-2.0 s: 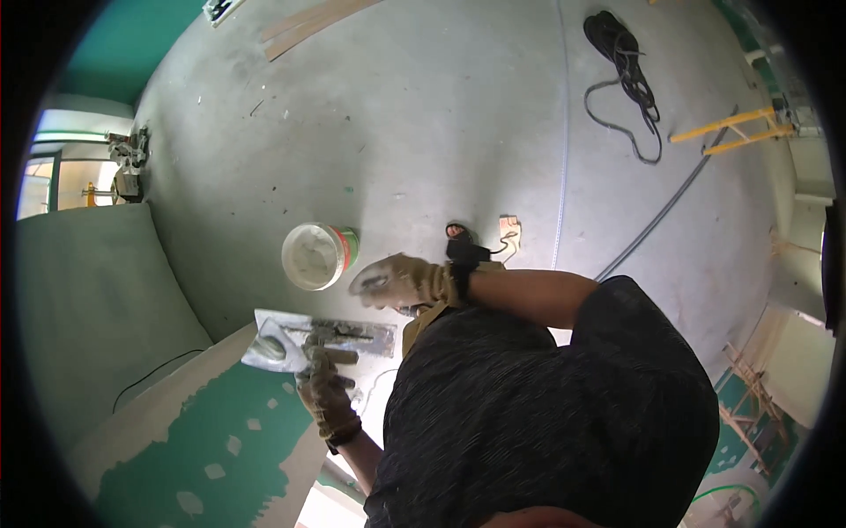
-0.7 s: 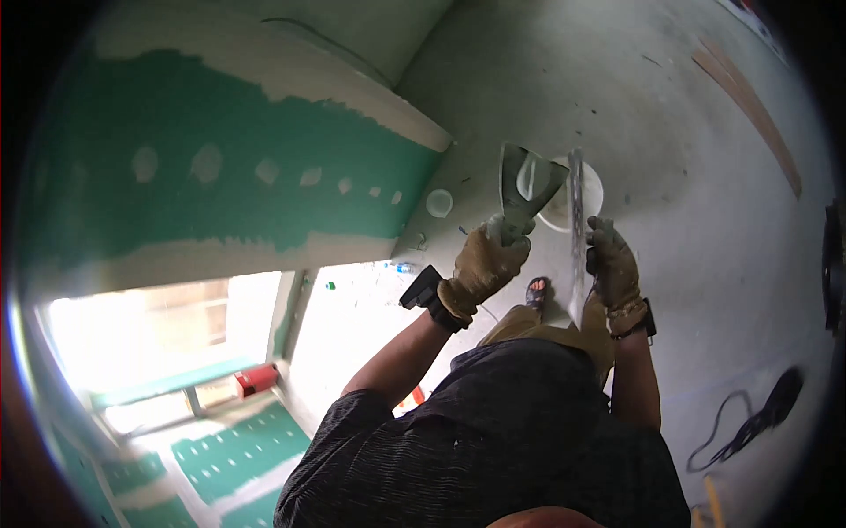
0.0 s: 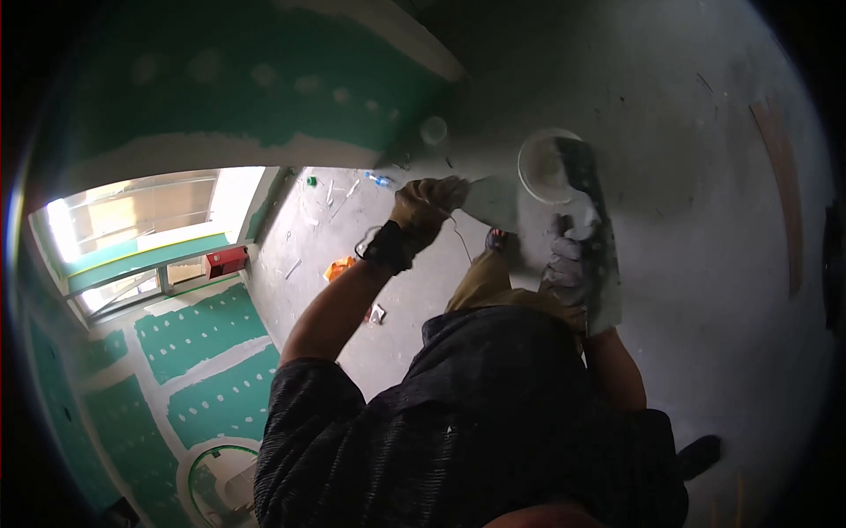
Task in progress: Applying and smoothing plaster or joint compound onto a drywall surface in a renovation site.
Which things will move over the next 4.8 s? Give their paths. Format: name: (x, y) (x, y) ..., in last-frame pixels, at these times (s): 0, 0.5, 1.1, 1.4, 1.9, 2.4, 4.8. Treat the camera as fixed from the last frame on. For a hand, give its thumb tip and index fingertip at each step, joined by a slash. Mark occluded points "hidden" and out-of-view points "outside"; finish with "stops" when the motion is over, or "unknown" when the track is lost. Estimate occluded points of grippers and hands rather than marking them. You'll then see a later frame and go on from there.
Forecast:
rectangular steel plastering trowel: (595, 235) (678, 278) (619, 277) (604, 277) (606, 291) (612, 295) hidden
wide metal putty knife: (486, 201) (476, 170) (579, 180) (563, 148) (576, 154) (576, 149) (219, 140)
left hand: (447, 202)/(461, 185) (462, 189)/(456, 197) (576, 190)/(574, 194) (560, 149)/(563, 146) (581, 165)/(580, 168) (574, 171)/(567, 176) (228, 155)/(230, 161)
right hand: (595, 220)/(572, 228) (682, 276)/(664, 250) (618, 277)/(609, 260) (606, 278)/(595, 266) (611, 298)/(597, 279) (622, 289)/(601, 276) unknown

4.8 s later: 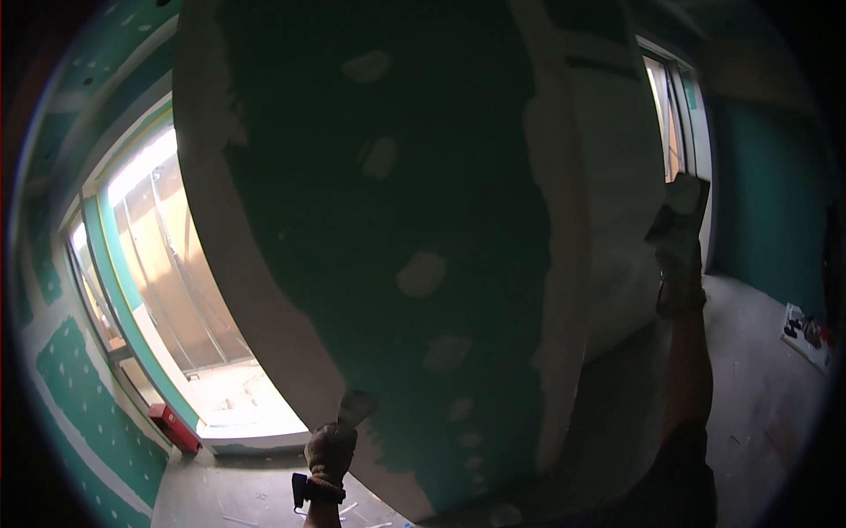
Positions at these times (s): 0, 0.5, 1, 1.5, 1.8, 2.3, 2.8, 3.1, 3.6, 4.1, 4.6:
rectangular steel plastering trowel: (677, 211) (656, 61) (574, 45) (550, 40) (474, 28) (332, 45) (232, 125) (258, 130) (300, 68) (445, 18) (542, 26)
wide metal putty knife: (354, 409) (363, 356) (331, 369) (349, 372) (373, 376) (396, 347) (403, 340) (401, 335) (411, 343) (390, 356) (340, 382)
left hand: (352, 433)/(346, 438) (364, 376)/(364, 375) (349, 374)/(343, 373) (373, 366)/(358, 357) (391, 366)/(379, 356) (396, 360)/(397, 358) (396, 362)/(390, 354) (395, 354)/(392, 353) (404, 358)/(403, 356) (389, 358)/(384, 359) (378, 365)/(373, 379)
right hand: (672, 229)/(669, 214) (659, 74)/(654, 65) (576, 24)/(576, 30) (561, 34)/(554, 29) (478, 1)/(473, 4) (324, 15)/(327, 11) (214, 122)/(218, 111) (252, 128)/(258, 115) (265, 43)/(280, 39) outside (548, 9)/(552, 9)

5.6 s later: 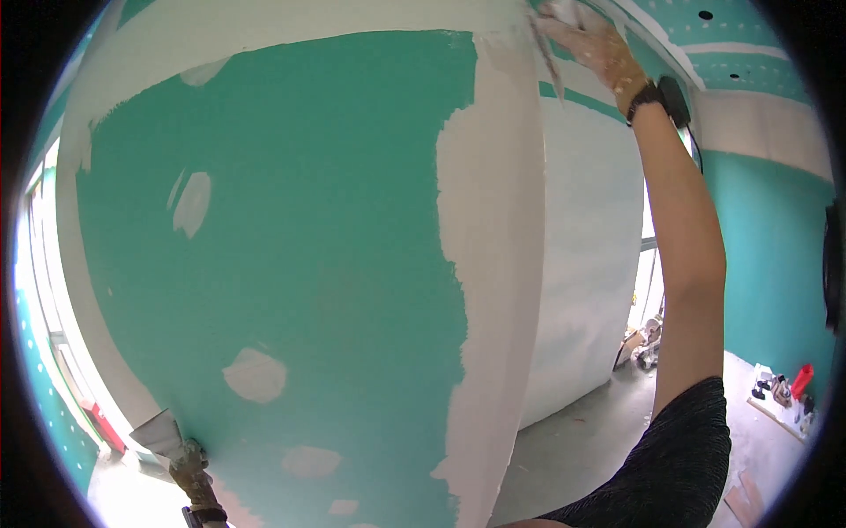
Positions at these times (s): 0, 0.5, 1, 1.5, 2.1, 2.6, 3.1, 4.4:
rectangular steel plastering trowel: (546, 46) (561, 49) (564, 25) (530, 34) (507, 123) (452, 58) (547, 153) (100, 144)
wide metal putty knife: (160, 434) (152, 438) (156, 443) (154, 453) (153, 444) (163, 442) (170, 437) (213, 449)
left hand: (185, 446)/(187, 444) (179, 448)/(183, 449) (179, 444)/(187, 453) (181, 453)/(190, 454) (185, 445)/(191, 456) (194, 444)/(198, 453) (200, 444)/(200, 445) (222, 461)/(220, 453)
right hand: (546, 21)/(549, 16) (574, 53)/(588, 35) (561, 2)/(572, 7) outside (543, 125)/(540, 101) (496, 64)/(506, 36) (546, 162)/(551, 151) (78, 119)/(84, 100)

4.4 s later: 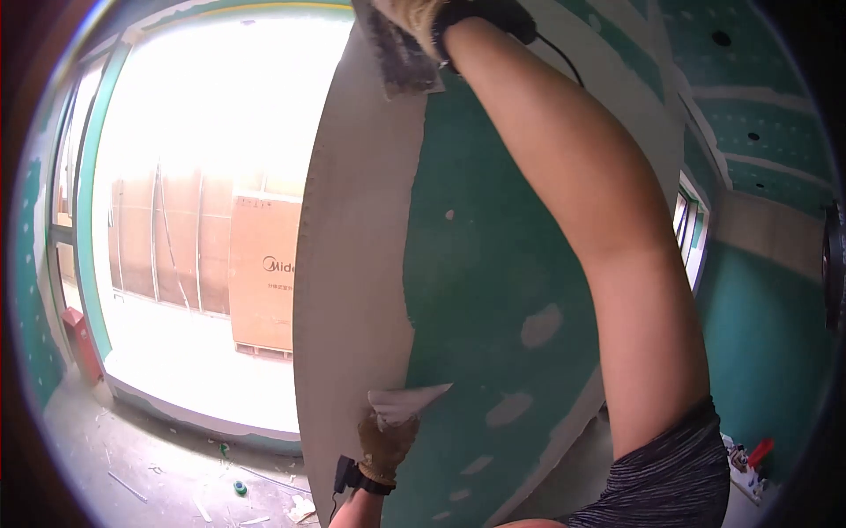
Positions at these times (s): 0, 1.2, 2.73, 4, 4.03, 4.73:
rectangular steel plastering trowel: (400, 46) (484, 157) (592, 131) (680, 363) (691, 363) (671, 517)
wide metal putty knife: (403, 403) (415, 391) (391, 404) (363, 391) (379, 395) (619, 500)
left hand: (420, 413)/(411, 406) (418, 410)/(410, 402) (363, 405)/(380, 387) (392, 418)/(390, 417) (396, 423)/(398, 422) (603, 495)/(583, 507)
right hand: outside (488, 180)/(475, 157) (591, 96)/(592, 89) (698, 360)/(687, 359) (707, 370)/(695, 367) (669, 522)/(667, 513)

